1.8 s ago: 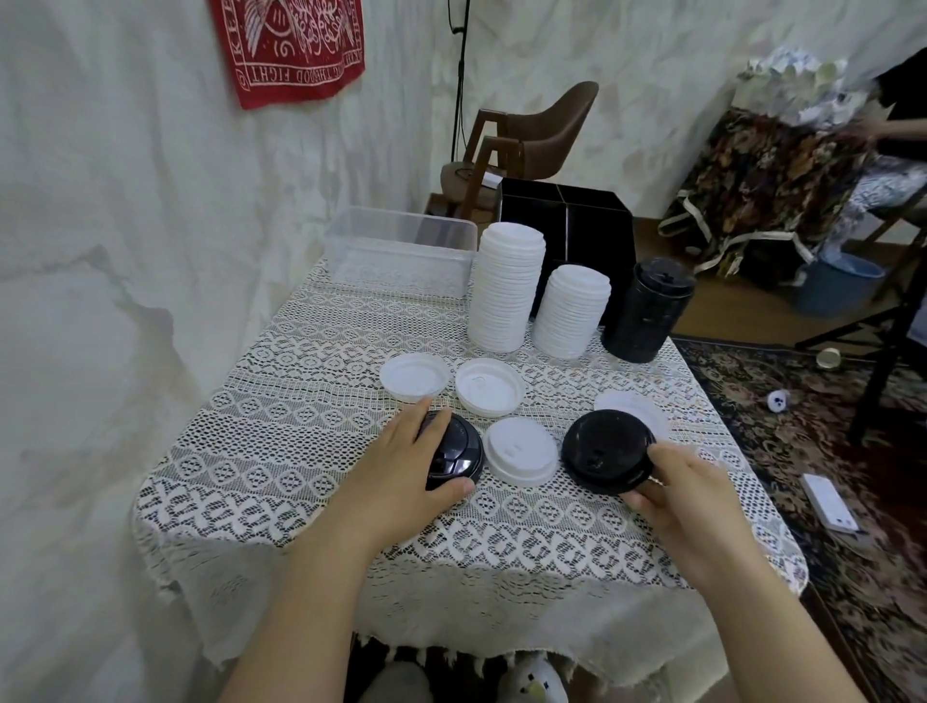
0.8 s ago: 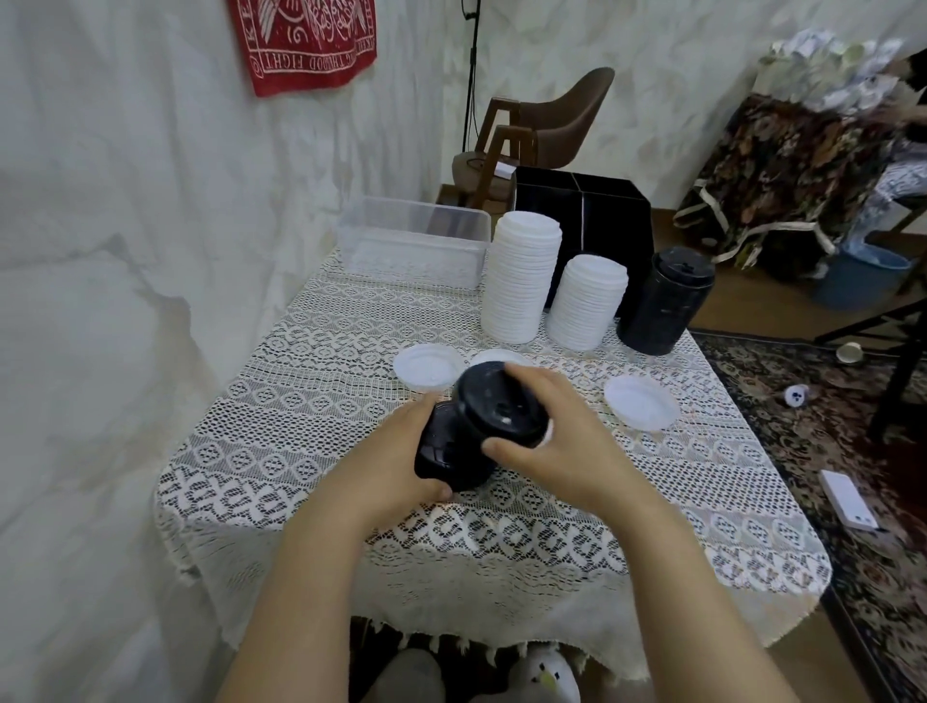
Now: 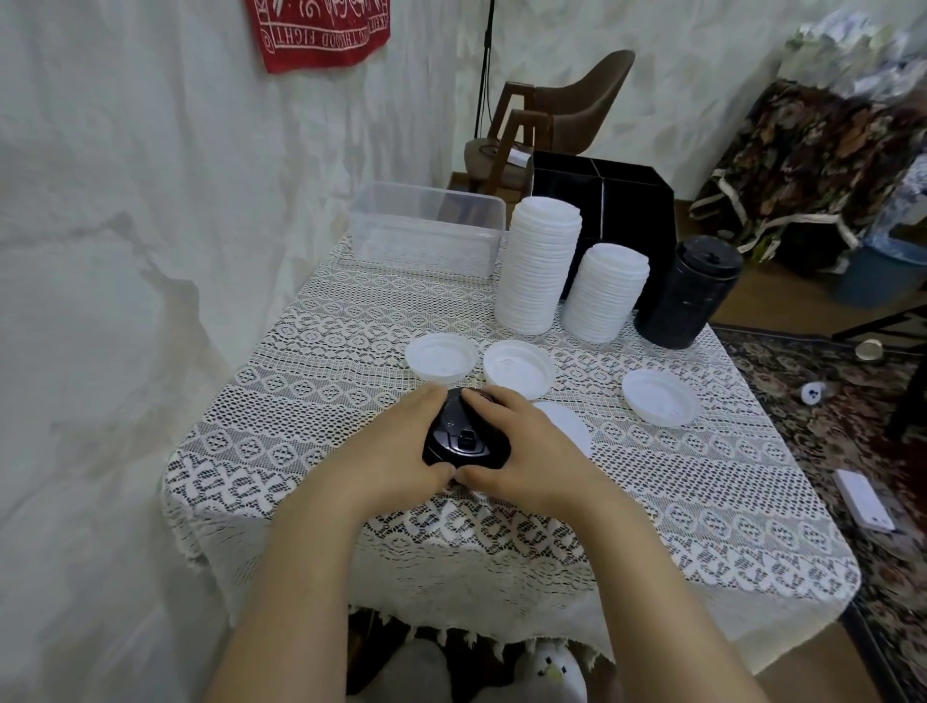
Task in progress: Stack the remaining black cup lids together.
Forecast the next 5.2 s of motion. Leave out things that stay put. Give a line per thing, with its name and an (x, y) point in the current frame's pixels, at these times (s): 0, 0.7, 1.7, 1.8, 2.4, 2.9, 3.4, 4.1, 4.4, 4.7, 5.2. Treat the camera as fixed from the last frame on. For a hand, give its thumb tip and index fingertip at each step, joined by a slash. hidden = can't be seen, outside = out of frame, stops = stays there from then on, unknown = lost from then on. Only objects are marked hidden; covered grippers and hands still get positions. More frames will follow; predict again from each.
black cup lid stack: (461, 446) (467, 447) (469, 403) (464, 380) (443, 304) (440, 312) (446, 311) stops
black cup lid: (466, 431) (469, 433) (472, 382) (466, 361) (444, 289) (441, 300) (446, 296) stops
white cup lid: (566, 428) (566, 428) (566, 428) (566, 428) (566, 428) (566, 428) (566, 428) (551, 431) (550, 440) (552, 459) (556, 457)
left hand: (460, 461)/(465, 383) (454, 458)/(459, 379) (445, 417)/(445, 336) (443, 395)/(439, 319) (424, 320)/(429, 266) (423, 323)/(428, 282) (429, 316)/(433, 264) (512, 436)/(504, 377) (531, 472)/(525, 388) (551, 490)/(545, 408) (554, 493)/(538, 409)
right hand: (451, 468)/(458, 379) (451, 470)/(455, 380) (464, 431)/(471, 336) (462, 404)/(465, 316) (444, 322)/(448, 266) (440, 333)/(439, 284) (467, 324)/(455, 275) (528, 451)/(575, 393) (536, 471)/(549, 393) (537, 494)/(539, 413) (646, 420)/(648, 415)

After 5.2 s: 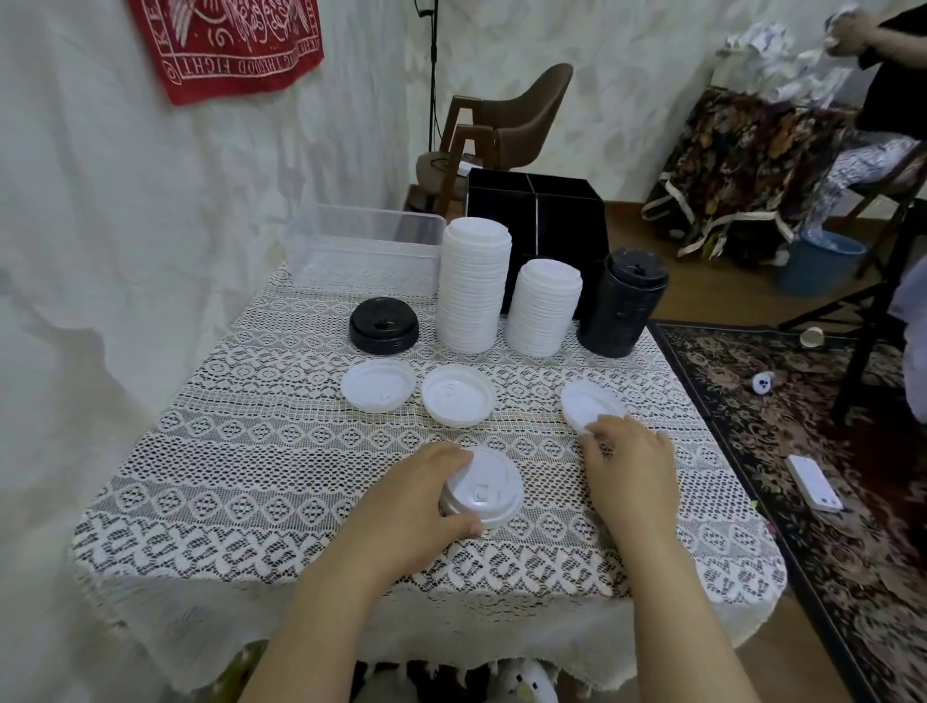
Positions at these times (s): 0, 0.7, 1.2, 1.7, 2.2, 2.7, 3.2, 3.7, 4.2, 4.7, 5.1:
white cup lid: (484, 486) (480, 483) (477, 483) (475, 493) (462, 487) (453, 494) stops
white cup lid: (592, 407) (560, 446) (531, 437) (477, 476) (460, 473) (446, 479) (446, 479) (448, 476) (449, 477) (449, 478) hidden
white cup lid: (458, 394) (458, 394) (458, 394) (458, 394) (458, 394) (455, 395) (523, 420) (539, 457) (536, 455) (536, 448) (452, 465)
left hand: (490, 520)/(473, 433) (486, 517)/(472, 430) (479, 525)/(451, 405) (471, 517)/(453, 408) (461, 498)/(464, 429) (443, 510)/(440, 425) (445, 511)/(440, 425) (448, 507)/(441, 425) (447, 509)/(438, 426) (447, 511)/(440, 425) (438, 518)/(421, 401)
right hand: (583, 434)/(587, 428) (596, 447)/(617, 410) (511, 469)/(529, 391) (463, 518)/(469, 424) (439, 529)/(463, 427) (472, 435)/(465, 403) (553, 397)/(531, 402) (546, 405)/(540, 393) (505, 459)/(557, 412) (508, 473)/(543, 407) (439, 513)/(439, 418)

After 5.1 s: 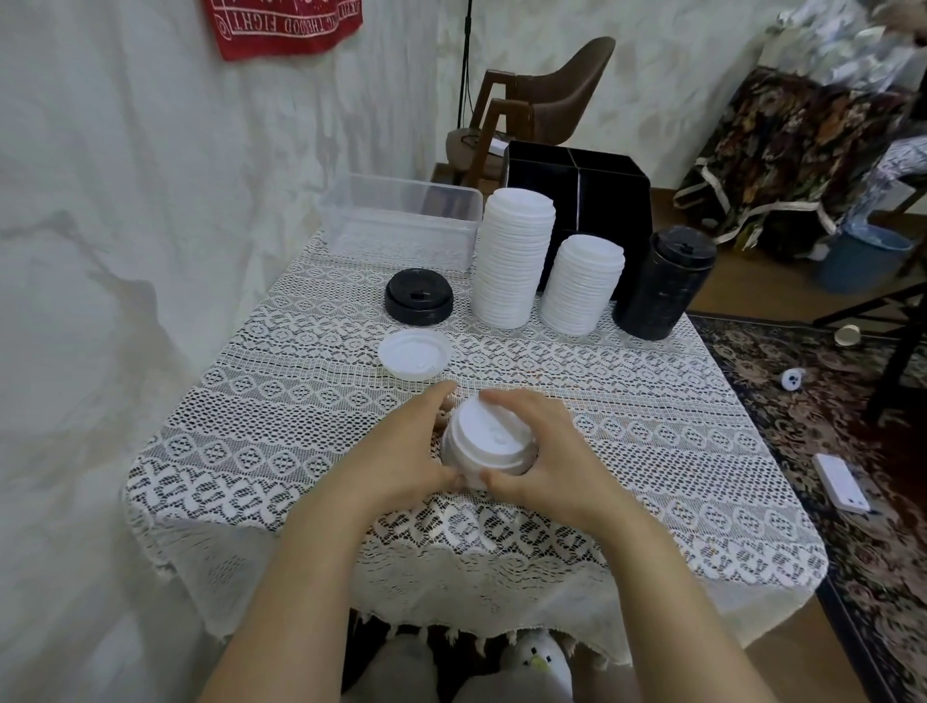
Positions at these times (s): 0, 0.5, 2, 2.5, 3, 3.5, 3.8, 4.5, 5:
white cup lid: (414, 354) (414, 354) (390, 398) (397, 393) (484, 410) (494, 438) (487, 439) (499, 432) (524, 429)
left hand: (475, 484)/(460, 370) (435, 395)/(437, 349) (377, 410)/(363, 372) (414, 422)/(380, 354) (499, 445)/(483, 369) (513, 473)/(500, 393) (493, 483)/(493, 399) (496, 467)/(507, 394) (525, 464)/(532, 396)
right hand: (477, 480)/(479, 387) (468, 480)/(470, 391) (469, 486)/(468, 395) (468, 485)/(473, 390) (491, 497)/(520, 370) (495, 484)/(488, 395) (497, 470)/(486, 404) (502, 475)/(500, 393) (523, 469)/(527, 389)

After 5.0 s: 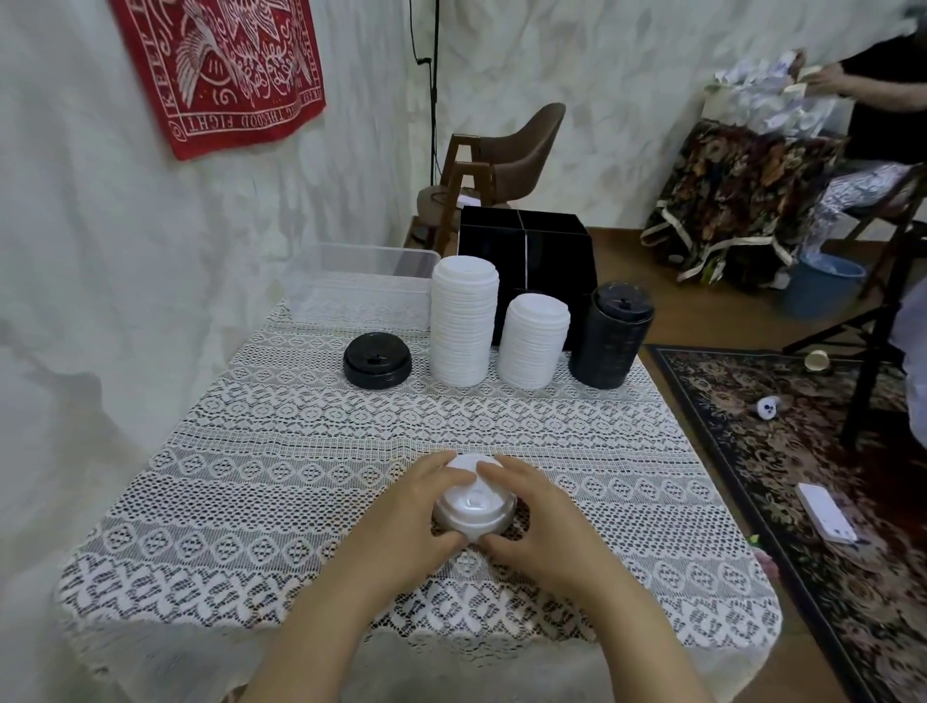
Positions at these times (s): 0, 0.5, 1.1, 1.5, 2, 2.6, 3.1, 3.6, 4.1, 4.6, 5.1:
white cup lid: (474, 494) (476, 481) (538, 392) (556, 291) (541, 286) stops
left hand: (474, 531)/(479, 460) (473, 518)/(479, 456) (532, 428)/(534, 373) (542, 323)/(544, 271) (535, 313)/(538, 271) (527, 325)/(535, 290) (525, 329)/(533, 281) (523, 331)/(534, 285) (514, 339)/(534, 291) stops
right hand: (474, 536)/(476, 452) (479, 520)/(482, 446) (535, 436)/(544, 368) (554, 332)/(564, 271) (547, 319)/(546, 282) (541, 327)/(550, 280) (540, 324)/(546, 284) stops

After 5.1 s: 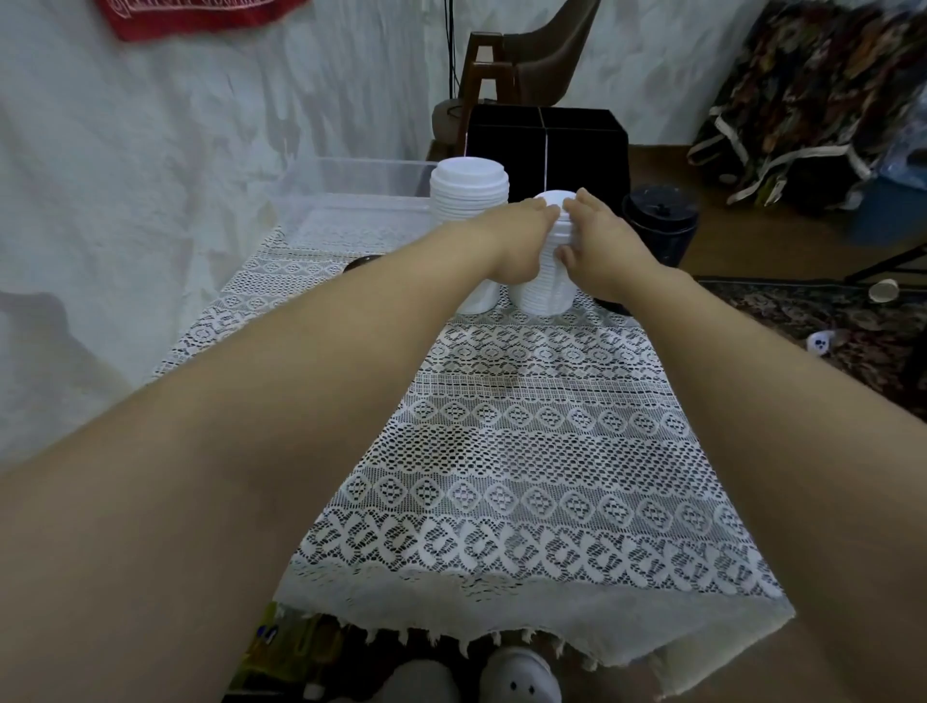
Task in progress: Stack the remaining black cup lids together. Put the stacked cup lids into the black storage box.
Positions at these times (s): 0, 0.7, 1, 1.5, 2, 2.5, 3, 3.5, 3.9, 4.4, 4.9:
tall stack of white lids: (468, 210) (468, 210) (468, 210) (468, 210) (458, 173) (443, 104) outside outside outside outside outside
left hand: (525, 253)/(550, 194) (536, 254)/(552, 184) (472, 330)/(482, 274) (465, 304)/(418, 244) (493, 270)/(448, 228) (486, 240)/(453, 198) (458, 68)/(429, 103) (442, 55)/(467, 66) (490, 45)/(511, 65) (500, 40)/(515, 56) (489, 68)/(505, 72)
right hand: (560, 243)/(570, 194) (565, 244)/(577, 181) (535, 293)/(535, 234) (463, 301)/(490, 248) (450, 230)/(488, 145) (449, 174)/(451, 132) outside outside outside outside outside

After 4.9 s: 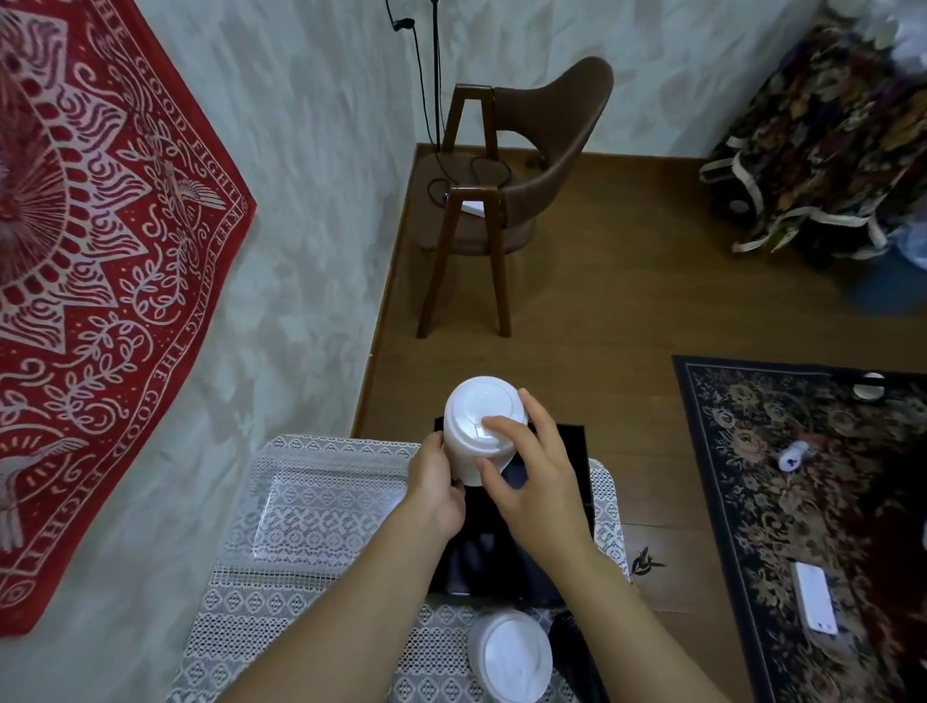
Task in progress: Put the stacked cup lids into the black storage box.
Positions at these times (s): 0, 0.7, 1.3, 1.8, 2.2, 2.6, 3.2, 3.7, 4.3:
tall stack of white lids: (481, 429) (479, 430) (472, 428) (473, 445) (467, 453) (468, 454) (457, 459) stops
left hand: (451, 438)/(469, 431) (459, 418)/(488, 421) (452, 419)/(485, 416) (452, 435)/(478, 436) (447, 451)/(464, 454) (449, 448)/(463, 450) (440, 507)/(450, 453) (449, 510)/(453, 455) (470, 544)/(477, 489)
right hand: (480, 458)/(482, 421) (472, 459)/(475, 426) (469, 458)/(473, 427) (472, 476)/(474, 449) (470, 482)/(472, 463) (480, 498)/(477, 472) (471, 502)/(461, 477) (474, 491)/(464, 471) (489, 535)/(488, 500)

